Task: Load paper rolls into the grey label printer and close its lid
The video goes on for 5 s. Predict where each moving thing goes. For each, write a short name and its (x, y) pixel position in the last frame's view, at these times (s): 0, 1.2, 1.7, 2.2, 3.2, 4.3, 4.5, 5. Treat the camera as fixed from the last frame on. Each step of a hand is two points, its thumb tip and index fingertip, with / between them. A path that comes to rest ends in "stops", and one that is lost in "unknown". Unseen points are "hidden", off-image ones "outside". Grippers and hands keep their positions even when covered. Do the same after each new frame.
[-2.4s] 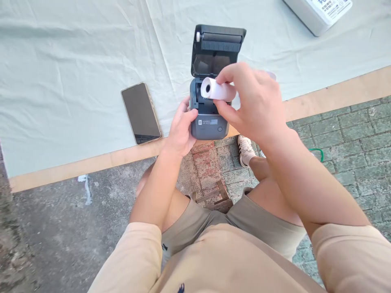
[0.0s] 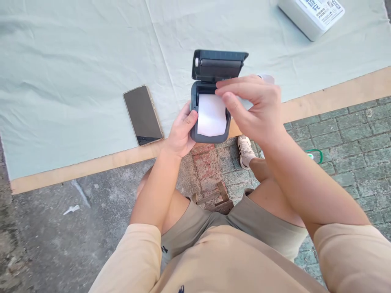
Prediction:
white paper roll with small core: (211, 110) (252, 87) (294, 69) stops
white paper roll with wide black core: (264, 79) (264, 79) (264, 79) (264, 79) (219, 102) (214, 117) (212, 129) (208, 128)
left hand: (198, 107)/(205, 103) (204, 110)/(208, 105) (201, 105)/(205, 103) (202, 106)/(205, 102) (207, 110)/(206, 103) (211, 126)/(203, 106) (202, 118)/(203, 105) (188, 103)/(198, 102)
right hand: (221, 92)/(213, 100) (231, 110)/(226, 91) (246, 89)/(248, 62) (255, 94)/(267, 68) (219, 107)/(212, 101) unknown

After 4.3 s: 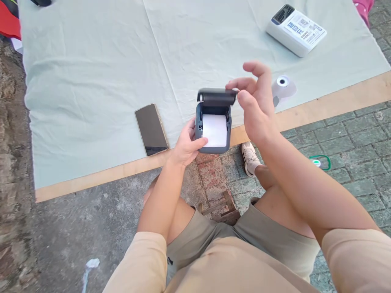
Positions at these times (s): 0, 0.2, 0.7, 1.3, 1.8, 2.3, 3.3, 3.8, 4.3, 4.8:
white paper roll with small core: (281, 87) (281, 87) (281, 87) (281, 87) (281, 87) (281, 87) (281, 87) (281, 87) (280, 83) (236, 97)
white paper roll with wide black core: (214, 128) (213, 139) (210, 138) (217, 127) (236, 104) (249, 94) (251, 101) (248, 99) stops
left hand: (211, 137)/(204, 118) (204, 130)/(204, 118) (192, 116)/(201, 115) (210, 129)/(208, 116) (204, 122)/(204, 116) (200, 120)/(203, 115) (202, 120)/(203, 115) (203, 121)/(204, 115) (203, 122)/(202, 115) (206, 124)/(203, 114)

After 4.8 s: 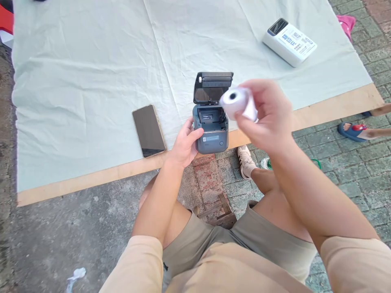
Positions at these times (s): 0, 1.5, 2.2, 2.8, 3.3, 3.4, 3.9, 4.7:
white paper roll with small core: (237, 102) (209, 128) (209, 134) (212, 143) (211, 123) (206, 121) (212, 122) (224, 120)
left hand: (206, 127)/(202, 117) (202, 126)/(206, 118) (207, 139)/(207, 121) (196, 119)/(203, 117) (195, 118)/(206, 117) (199, 123)/(201, 113) (200, 127)/(206, 113) (206, 128)/(206, 111)
right hand: (243, 107)/(240, 83) (212, 132)/(205, 137) (244, 100)/(238, 83) (212, 125)/(214, 100) (225, 101)/(221, 109) (228, 94)/(210, 104) (230, 106)/(214, 113) (227, 129)/(222, 115)

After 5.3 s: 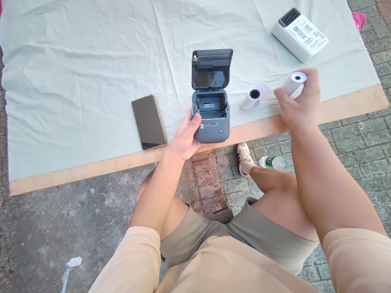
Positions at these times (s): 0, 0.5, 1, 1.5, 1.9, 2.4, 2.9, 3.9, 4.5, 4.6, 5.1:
grey label printer: (211, 112) (211, 112) (212, 113) (213, 115) (215, 115) (210, 112) (215, 119) (213, 116) (218, 116) (218, 116) (214, 112)
white paper roll with wide black core: (251, 98) (251, 98) (275, 75) (219, 106) (219, 108) (211, 116) (216, 133) (213, 131) (221, 118) (221, 118) (256, 82)
left hand: (201, 108)/(208, 106) (203, 108)/(207, 106) (206, 111)/(206, 104) (208, 113)/(207, 103) (211, 116)/(208, 102) (208, 119)/(206, 107) (210, 129)/(207, 108) (193, 108)/(206, 103) (210, 122)/(208, 103) (211, 123)/(208, 103) (206, 115)/(204, 105)

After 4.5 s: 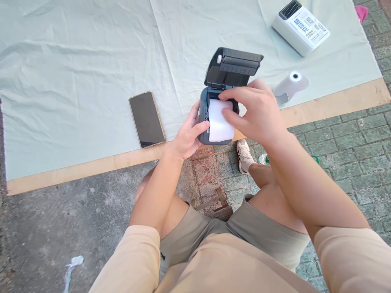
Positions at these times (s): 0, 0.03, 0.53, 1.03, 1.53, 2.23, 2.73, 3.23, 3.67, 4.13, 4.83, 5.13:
white paper roll with small core: (290, 83) (290, 83) (290, 83) (290, 83) (290, 83) (297, 73) (225, 99) (213, 106) (211, 111) (215, 122) (216, 128) (212, 126)
white paper roll with wide black core: (221, 114) (221, 114) (258, 75) (256, 85) (255, 89) stops
left hand: (210, 118)/(207, 99) (210, 119)/(207, 99) (205, 111)/(203, 101) (205, 110)/(204, 102) (206, 111)/(204, 102) (207, 112)/(205, 100) (209, 114)/(204, 99) (207, 112)/(205, 102) (206, 111)/(205, 103) (213, 122)/(206, 102) (197, 104)/(206, 103) (195, 104)/(204, 107)
right hand: (223, 110)/(215, 104) (223, 113)/(215, 104) (247, 90)/(250, 72) (239, 93)/(246, 85) (251, 92)/(256, 74) (284, 78)/(314, 62) (225, 107)/(208, 92) (214, 105)/(208, 111) (207, 118)/(202, 123) (240, 86)/(234, 91) (219, 111)/(220, 86) (221, 124)/(220, 80)

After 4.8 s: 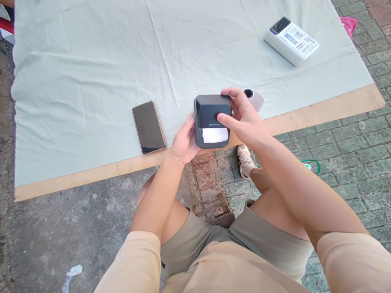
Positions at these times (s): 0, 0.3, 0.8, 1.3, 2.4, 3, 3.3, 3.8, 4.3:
white paper roll with small core: (214, 135) (210, 133) (214, 118) (219, 124) (303, 88) (274, 96) stops
white paper roll with wide black core: (250, 98) (250, 98) (250, 98) (250, 98) (250, 98) (250, 98) (244, 100) (270, 93) hidden
left hand: (196, 113)/(205, 111) (194, 113)/(203, 115) (206, 125)/(206, 116) (211, 129)/(210, 116) (207, 123)/(208, 117) stops
right hand: (217, 119)/(217, 96) (219, 131)/(216, 91) (221, 106)/(211, 96) (222, 122)/(211, 112) (274, 101)/(292, 87) (246, 109)/(267, 81) (243, 109)/(250, 90) (270, 97)/(274, 72) unknown

